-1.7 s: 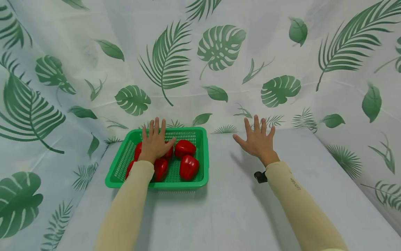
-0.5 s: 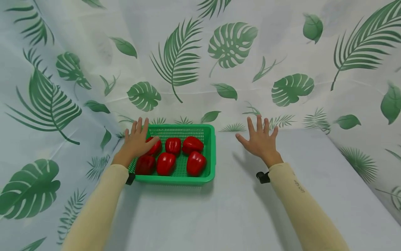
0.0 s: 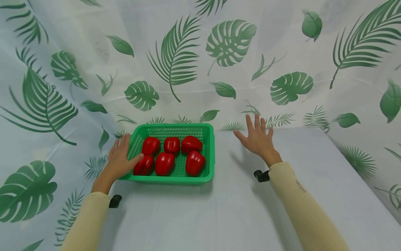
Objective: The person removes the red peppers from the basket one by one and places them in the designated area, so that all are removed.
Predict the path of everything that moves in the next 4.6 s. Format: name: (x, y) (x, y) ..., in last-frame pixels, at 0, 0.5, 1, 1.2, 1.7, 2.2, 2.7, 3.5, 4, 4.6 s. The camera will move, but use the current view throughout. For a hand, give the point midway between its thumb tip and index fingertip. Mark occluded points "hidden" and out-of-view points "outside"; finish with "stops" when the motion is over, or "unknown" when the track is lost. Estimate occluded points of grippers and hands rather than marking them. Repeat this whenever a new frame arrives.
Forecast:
red bell pepper: (192, 145) (192, 145) (192, 145) (192, 145) (192, 145) (192, 145) (190, 148) (187, 148) (186, 146) (184, 138)
left hand: (143, 144) (136, 157) (134, 158) (134, 160) (134, 164) stops
right hand: (248, 123) (239, 117) (215, 113) (204, 114) (186, 128) (188, 140) (192, 145) (191, 146) (192, 143) (193, 134)

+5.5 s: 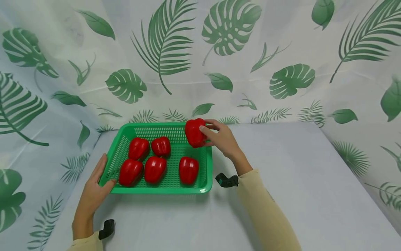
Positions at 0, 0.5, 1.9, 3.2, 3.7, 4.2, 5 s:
red bell pepper: (196, 132) (209, 132) (223, 149) stops
right hand: (208, 125) (223, 124) (235, 142) (244, 128) (219, 133) (195, 151) (191, 165)

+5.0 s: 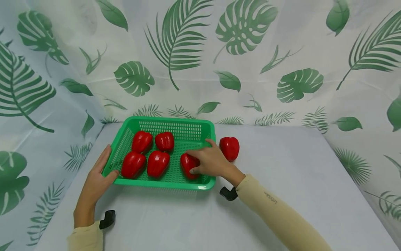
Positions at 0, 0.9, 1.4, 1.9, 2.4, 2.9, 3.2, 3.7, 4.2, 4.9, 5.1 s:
red bell pepper: (190, 165) (187, 169) (182, 168) (181, 167) (188, 160) (204, 159) (214, 159) (227, 163) (234, 169) (237, 176) (237, 176)
right hand: (194, 161) (196, 163) (187, 164) (187, 160) (195, 151) (211, 151) (221, 150) (235, 154) (242, 161) (243, 167) (243, 168)

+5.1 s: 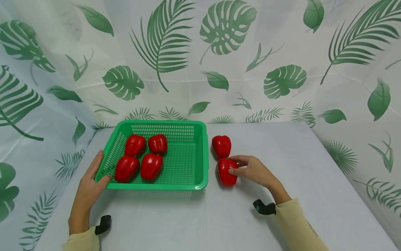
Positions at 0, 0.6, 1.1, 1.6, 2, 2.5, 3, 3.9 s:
right hand: (235, 165) (236, 165) (238, 161) (236, 138) (218, 125) (185, 117) (164, 118) (164, 133)

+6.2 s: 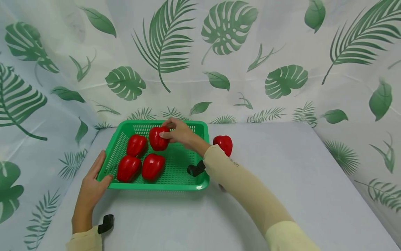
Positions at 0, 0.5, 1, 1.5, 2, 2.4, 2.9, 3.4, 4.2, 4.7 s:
small red bell pepper: (159, 138) (175, 131) (197, 124) (214, 122) (229, 127) (238, 131) (244, 140) (244, 147) stops
right hand: (169, 131) (184, 123) (207, 116) (225, 115) (240, 118) (249, 124) (255, 131) (254, 139) (251, 141) (257, 125)

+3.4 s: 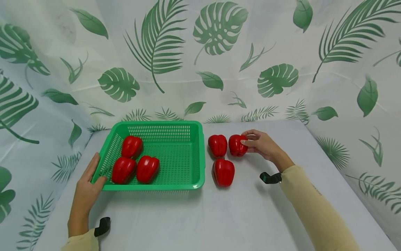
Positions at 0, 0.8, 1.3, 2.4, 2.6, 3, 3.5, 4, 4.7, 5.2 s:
right hand: (248, 137) (245, 140) (250, 123) (215, 114) (205, 115) (183, 120) (167, 125) (160, 132) (157, 148) (156, 152)

